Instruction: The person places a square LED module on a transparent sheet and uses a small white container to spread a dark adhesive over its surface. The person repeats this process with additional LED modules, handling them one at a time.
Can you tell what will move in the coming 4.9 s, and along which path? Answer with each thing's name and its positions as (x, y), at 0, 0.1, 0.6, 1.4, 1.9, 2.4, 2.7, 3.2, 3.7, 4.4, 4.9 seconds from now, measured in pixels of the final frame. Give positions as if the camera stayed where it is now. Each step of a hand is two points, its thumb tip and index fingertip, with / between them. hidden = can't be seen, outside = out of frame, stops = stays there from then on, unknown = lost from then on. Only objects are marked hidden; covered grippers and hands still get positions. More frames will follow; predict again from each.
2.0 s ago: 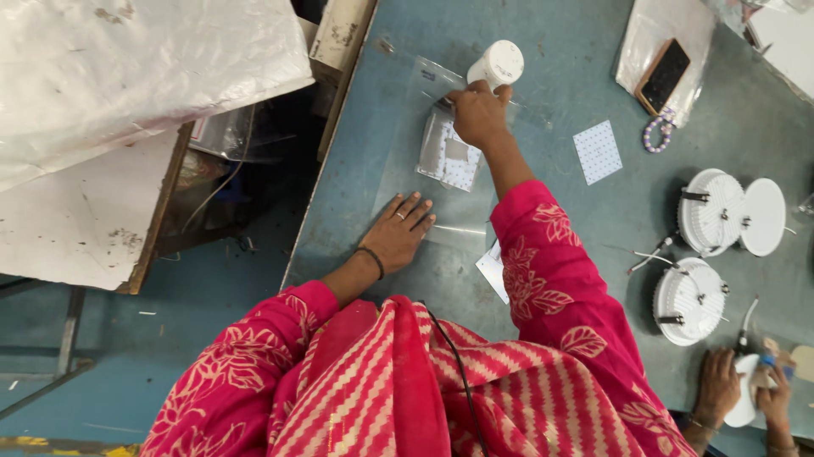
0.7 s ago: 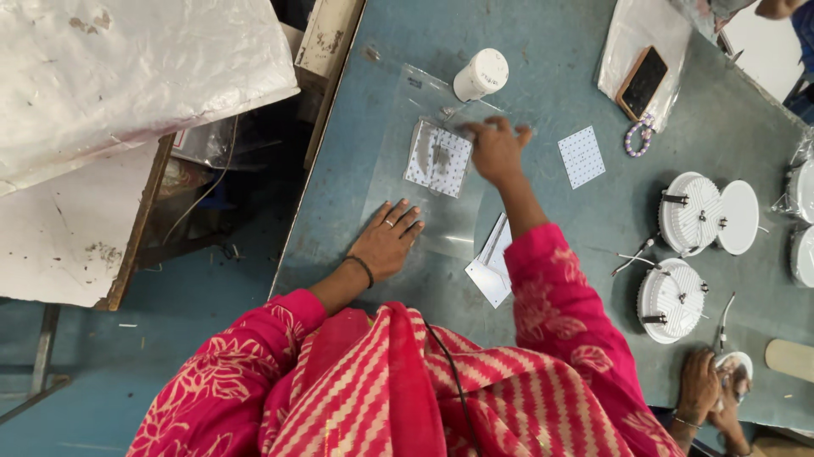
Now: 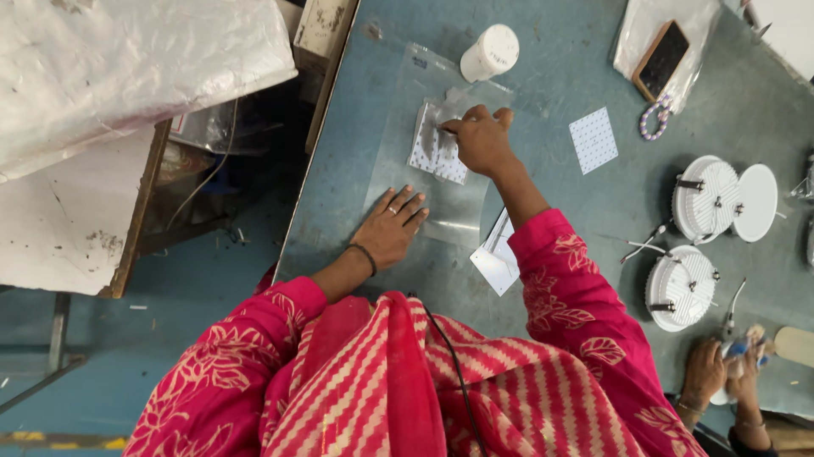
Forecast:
dark rectangular scraper: (448, 132) (442, 145) (435, 142) (478, 177) (473, 136) (477, 147) (474, 147) (436, 119) (460, 158) (431, 122) (463, 142)
right hand: (459, 139)/(443, 130) (457, 153)/(438, 144) (446, 151)/(427, 145) (485, 171)/(465, 169) (482, 136)/(466, 132) (488, 158)/(468, 147) (490, 153)/(470, 142) (449, 119)/(428, 124) (478, 169)/(454, 161) (452, 129)/(423, 122) (476, 151)/(451, 147)

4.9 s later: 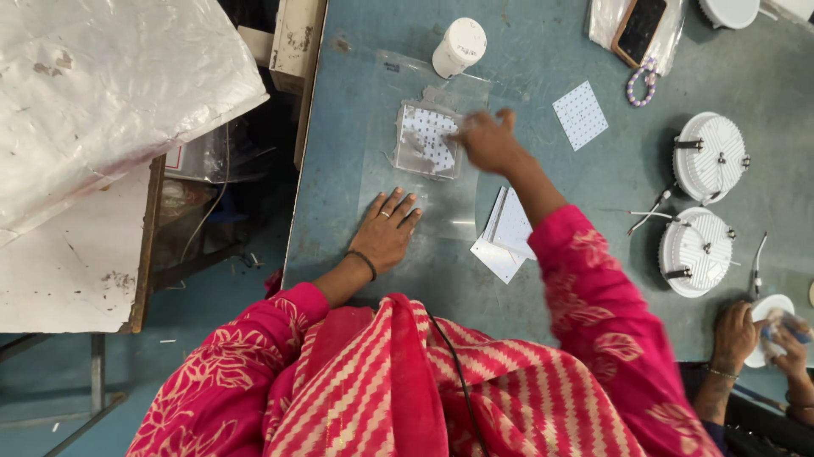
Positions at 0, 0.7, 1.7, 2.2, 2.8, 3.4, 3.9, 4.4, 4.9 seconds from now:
dark rectangular scraper: (454, 137) (406, 137) (387, 130) (432, 118) (426, 109) (465, 147) (401, 145) (436, 130) (464, 175)
right hand: (467, 145)/(443, 144) (421, 137)/(400, 142) (410, 133)/(384, 130) (449, 133)/(423, 127) (445, 106)/(419, 115) (481, 156)/(456, 151) (420, 143)/(397, 145) (450, 136)/(429, 137) (477, 171)/(454, 173)

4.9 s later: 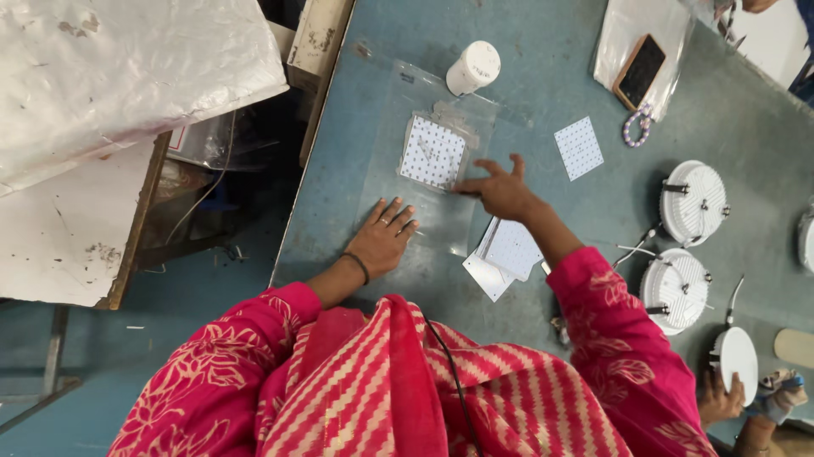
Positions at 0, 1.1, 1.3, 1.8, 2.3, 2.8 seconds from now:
dark rectangular scraper: (464, 192) (473, 97) (473, 86) stops
transparent stencil sheet: (430, 157) (430, 157) (430, 157) (440, 139) (472, 132) (487, 116)
left hand: (404, 241)/(413, 222) (403, 245)/(412, 224) (401, 243)/(411, 224) (433, 210)/(437, 199) (468, 179)/(474, 163) (488, 141)/(492, 131)
right hand: (477, 189)/(454, 189) (469, 116)/(515, 46) (495, 104)/(538, 66) (510, 204)/(513, 192) (383, 182)/(401, 154) (427, 141)/(442, 109)

